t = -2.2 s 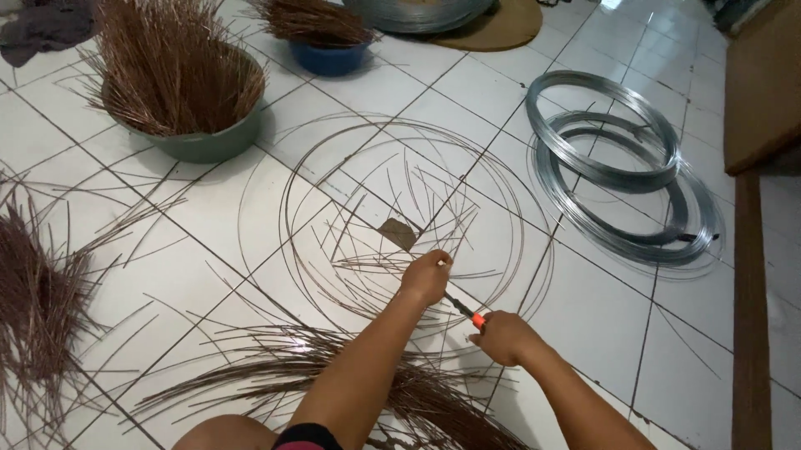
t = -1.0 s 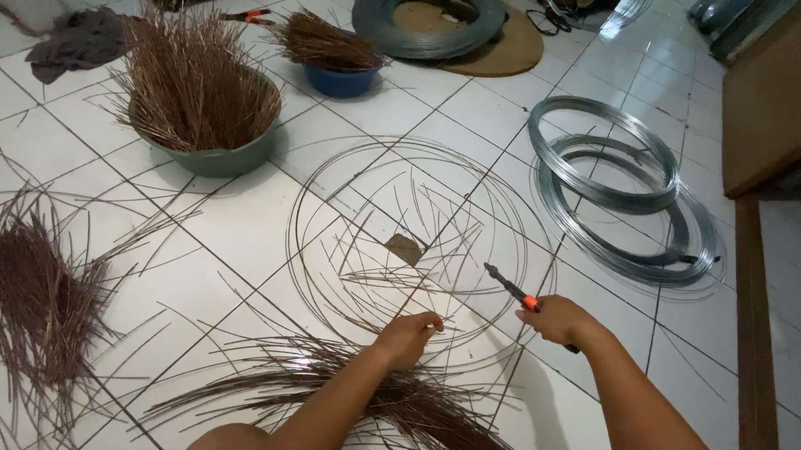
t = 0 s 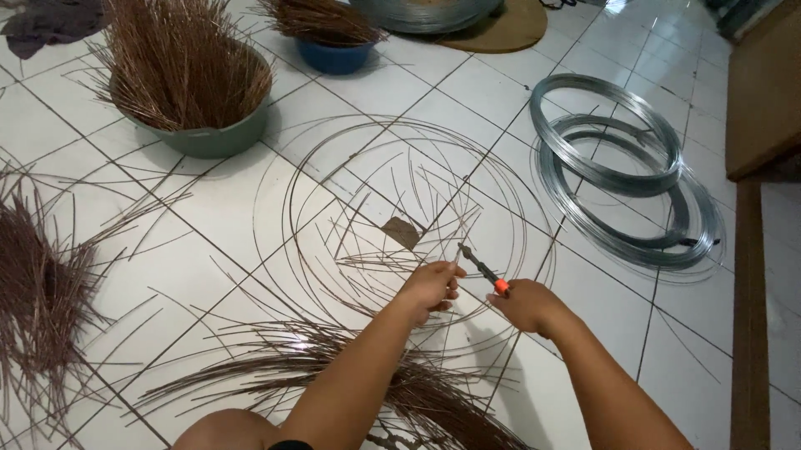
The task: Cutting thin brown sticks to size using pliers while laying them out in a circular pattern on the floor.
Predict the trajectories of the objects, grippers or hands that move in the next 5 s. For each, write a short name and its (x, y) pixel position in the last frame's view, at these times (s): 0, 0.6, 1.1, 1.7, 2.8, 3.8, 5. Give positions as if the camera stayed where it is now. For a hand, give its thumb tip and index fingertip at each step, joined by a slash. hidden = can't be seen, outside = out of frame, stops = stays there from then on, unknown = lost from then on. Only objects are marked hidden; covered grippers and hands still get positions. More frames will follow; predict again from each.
black and orange pliers: (493, 279) (498, 285) (501, 286) (494, 291) (498, 288) (494, 295) (488, 319)
left hand: (449, 265)/(462, 275) (443, 267)/(454, 277) (438, 272)/(448, 283) (440, 276)/(449, 287) (440, 274)/(449, 288) (443, 276)/(453, 288) (451, 255)/(458, 258)
right hand: (490, 302)/(505, 310) (496, 306)/(507, 319) (497, 306)/(512, 319) (497, 312)/(505, 320) (497, 306)/(508, 320) (493, 315)/(504, 325) (498, 334)/(508, 328)

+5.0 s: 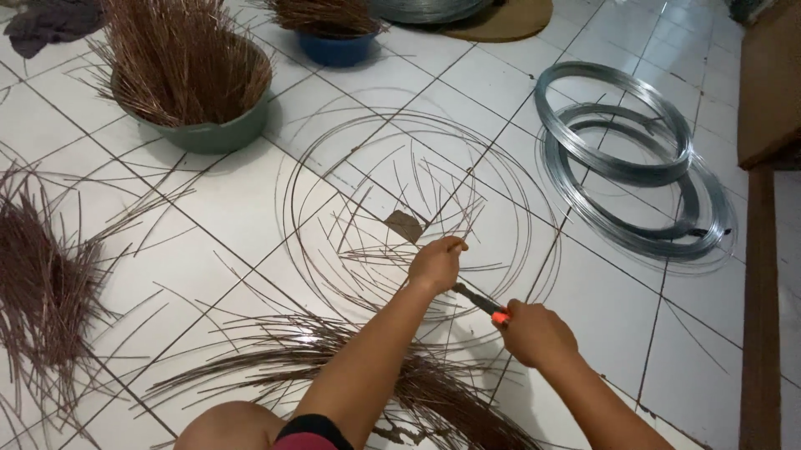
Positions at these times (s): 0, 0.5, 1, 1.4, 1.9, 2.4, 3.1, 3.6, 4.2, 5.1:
black and orange pliers: (492, 311) (525, 282) (524, 282) (542, 252) (568, 234) (544, 258) (504, 278) (569, 287) (725, 307) (636, 275)
loose coil of thin brown wire: (411, 222) (411, 224) (412, 224) (407, 221) (409, 218) (410, 221) (422, 226) (414, 227) (423, 228) (425, 233)
left hand: (453, 247)/(462, 250) (463, 276)/(472, 275) (461, 283)/(468, 280) (373, 265)/(363, 251) (300, 266)/(292, 265) (325, 238)/(330, 231) (427, 269)/(431, 273) (307, 199)/(319, 185) (365, 262)/(367, 275) (342, 244)/(343, 248)
right hand: (502, 327)/(512, 320) (524, 305)/(532, 306) (525, 305)/(536, 307) (539, 272)/(549, 279) (558, 249)/(573, 273) (532, 271)/(541, 293) (488, 285)/(474, 284) (539, 295)/(532, 295) (662, 284)/(680, 272) (591, 288)/(603, 271)

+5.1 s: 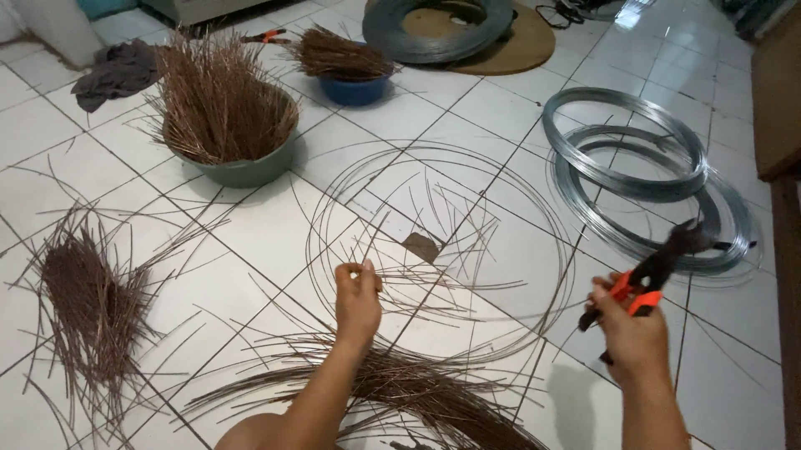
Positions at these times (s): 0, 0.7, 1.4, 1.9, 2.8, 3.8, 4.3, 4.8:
black and orange pliers: (645, 279) (686, 276) (518, 304) (583, 286) (567, 283) (593, 269) (552, 292) (479, 343)
left hand: (365, 263)/(367, 267) (361, 270)/(369, 268) (464, 317)/(468, 316) (369, 307)/(380, 320) (421, 317)/(428, 304) (433, 328)/(438, 324) (428, 314)/(430, 315) (424, 299)/(427, 301)
right hand: (602, 294)/(612, 277) (646, 287)/(658, 277) (495, 319)/(489, 310) (552, 297)/(555, 293) (539, 301)/(544, 294) (562, 286)/(573, 278) (529, 313)/(531, 312) (471, 358)/(470, 369)

